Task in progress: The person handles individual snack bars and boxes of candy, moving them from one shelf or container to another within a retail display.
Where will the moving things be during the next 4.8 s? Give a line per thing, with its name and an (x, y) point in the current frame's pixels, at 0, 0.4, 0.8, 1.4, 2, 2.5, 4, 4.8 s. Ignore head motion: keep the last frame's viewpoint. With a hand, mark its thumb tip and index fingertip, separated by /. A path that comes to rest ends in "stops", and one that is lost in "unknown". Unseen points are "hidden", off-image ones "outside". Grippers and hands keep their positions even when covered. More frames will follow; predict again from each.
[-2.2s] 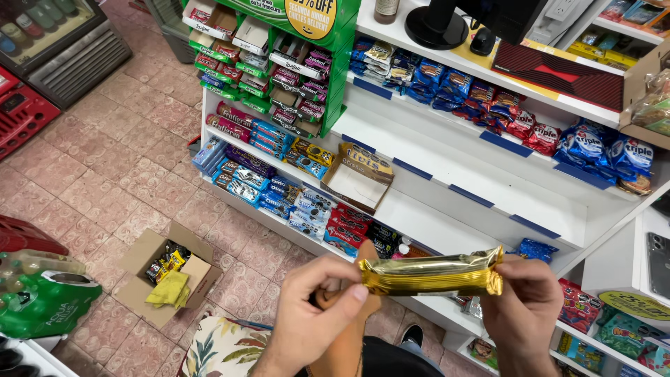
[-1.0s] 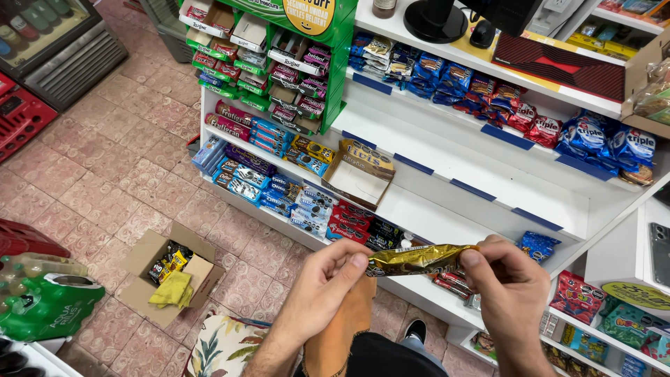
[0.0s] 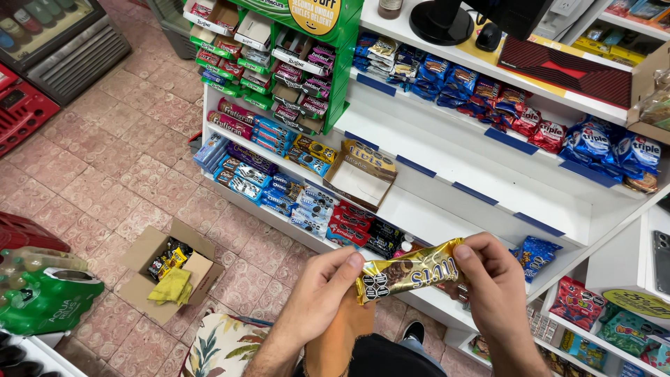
gold-wrapped Tivis snack bar: (410, 271) (406, 270) (411, 278) (421, 307) (420, 321) (418, 313) (419, 312) (401, 278)
orange cleaning cloth: (339, 333) (324, 346) (325, 291) (344, 269) (332, 273) (335, 267) (332, 276) (339, 329)
left hand: (361, 262)/(353, 293) (376, 289)/(377, 267) (390, 310)/(387, 291) (378, 327)/(376, 340) (359, 318)/(341, 330) (356, 322)/(370, 328) (361, 336)/(362, 340) (341, 276)/(335, 288)
right hand: (459, 253)/(456, 263) (479, 281)/(435, 263) (436, 295)/(433, 286) (443, 329)/(456, 329) (446, 348)/(498, 344) (462, 336)/(473, 337) (456, 313)/(474, 315) (461, 294)/(475, 268)

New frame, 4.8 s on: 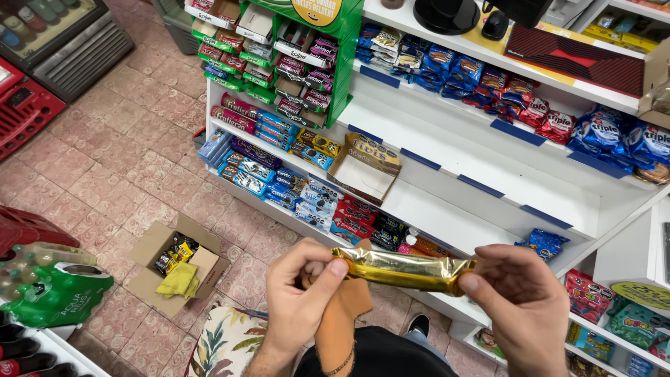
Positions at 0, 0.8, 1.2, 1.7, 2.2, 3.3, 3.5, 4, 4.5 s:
gold-wrapped Tivis snack bar: (403, 269) (406, 272) (417, 280) (408, 266) (415, 272) (415, 284) (436, 283) (438, 285) (440, 292)
orange cleaning cloth: (341, 319) (337, 324) (338, 324) (338, 326) (344, 338) (339, 354) (341, 332) (343, 343) (339, 357)
left hand: (343, 267)/(337, 279) (343, 278)/(344, 269) (353, 281)/(350, 275) (350, 274)/(339, 257) (358, 299)/(348, 281) (364, 322)/(356, 318) (369, 322)/(364, 311) (377, 303)/(372, 305) (387, 324)/(385, 323)
right hand: (464, 285)/(478, 259) (473, 284)/(472, 292) (482, 284)/(483, 294) (483, 288)/(475, 264) (482, 276)/(481, 259) (470, 273)/(471, 247) (497, 277)/(506, 242) (509, 291)/(507, 268) (493, 281)/(494, 255)

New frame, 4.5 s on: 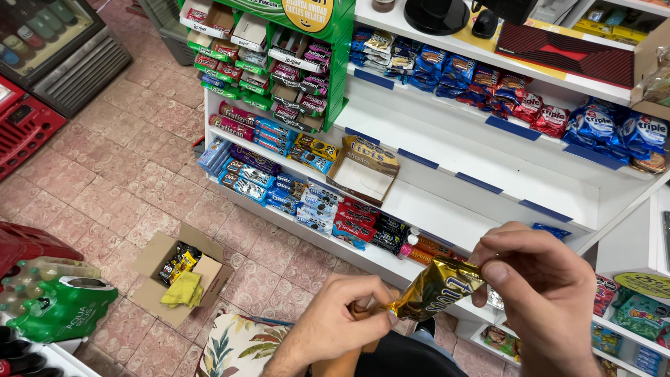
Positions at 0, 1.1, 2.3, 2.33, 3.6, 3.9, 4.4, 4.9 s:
gold-wrapped Tivis snack bar: (438, 289) (427, 270) (429, 286) (433, 285) (405, 291) (415, 308) (421, 324) (419, 328)
orange cleaning cloth: (340, 358) (347, 338) (341, 341) (340, 346) (349, 339) (332, 277) (340, 290) (345, 298)
left hand: (387, 323)/(385, 323) (361, 294)/(363, 298) (364, 309)/(358, 302) (371, 316)/(368, 307) (350, 326)/(343, 297) (373, 357)/(359, 346) (378, 365)/(373, 376) (366, 373)/(347, 348)
right hand: (488, 275)/(488, 250) (496, 259)/(493, 240) (497, 280)/(492, 274) (499, 274)/(492, 267) (455, 300)/(455, 281) (483, 300)/(485, 306) (496, 322)/(496, 314) (496, 334)/(489, 311)

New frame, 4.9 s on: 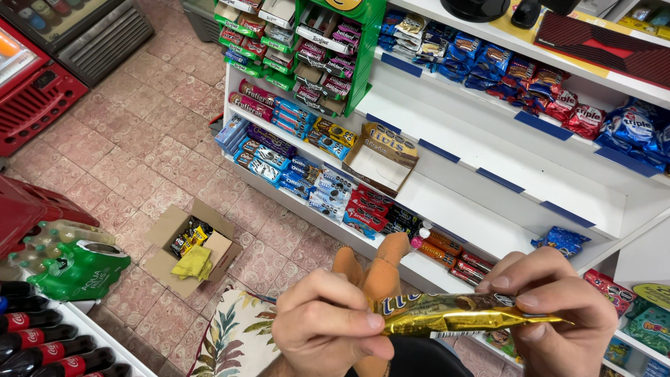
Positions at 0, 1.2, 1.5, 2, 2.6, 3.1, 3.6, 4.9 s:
gold-wrapped Tivis snack bar: (450, 314) (384, 250) (346, 235) (359, 170) (380, 169) (386, 168) (386, 167) (385, 162)
orange cleaning cloth: (377, 278) (326, 311) (311, 301) (306, 228) (300, 217) (300, 221) (304, 221) (253, 236)
left hand: (396, 353)/(377, 326) (334, 252)/(328, 230) (313, 243)/(311, 243) (304, 189)/(308, 187) (286, 198)/(291, 198) (283, 206)/(289, 207) (285, 205)/(292, 207) (242, 237)/(259, 231)
right hand: (528, 328)/(521, 305) (444, 272)/(439, 278) (392, 245)/(393, 234) (386, 172)/(387, 172) (398, 180)/(403, 176) (402, 179)/(409, 181) (401, 182)/(401, 187) (412, 180)/(415, 191)

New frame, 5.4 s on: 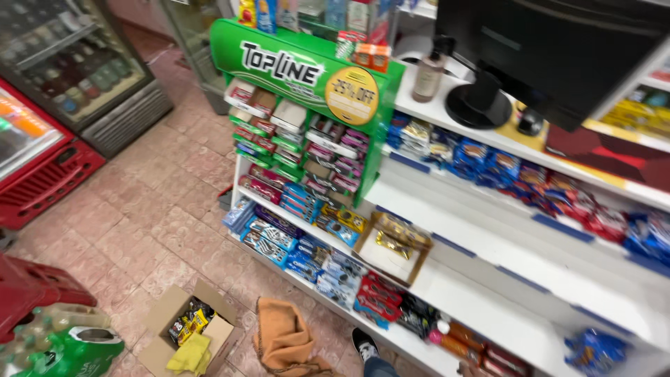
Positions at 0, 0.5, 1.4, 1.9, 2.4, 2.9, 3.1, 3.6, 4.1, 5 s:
orange cleaning cloth: (314, 348) (373, 347) outside outside outside outside outside outside outside outside

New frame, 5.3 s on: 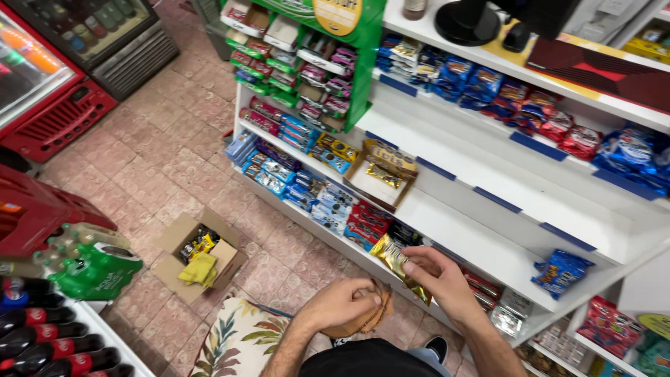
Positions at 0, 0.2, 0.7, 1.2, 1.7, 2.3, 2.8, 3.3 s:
gold-wrapped Tivis snack bar: (401, 267) (368, 277) (356, 257) (366, 257) (380, 240) (397, 212) (380, 189) (382, 185)
orange cleaning cloth: (366, 312) (343, 306) (320, 292) (327, 287) (305, 266) (285, 288) (269, 283) (274, 262)
left hand: (377, 306)/(369, 311) (349, 277)/(363, 280) (331, 262)/(310, 283) (335, 259)/(317, 276) (288, 244)/(302, 253) (280, 277)/(292, 280) (268, 292)/(283, 294) (271, 269)/(281, 272)
right hand: (405, 273)/(400, 260) (373, 284)/(374, 273) (372, 264)/(371, 243) (404, 268)/(405, 262) (412, 255)/(411, 255) (418, 229)/(418, 222) (400, 198)/(396, 193) (395, 201)/(404, 199)

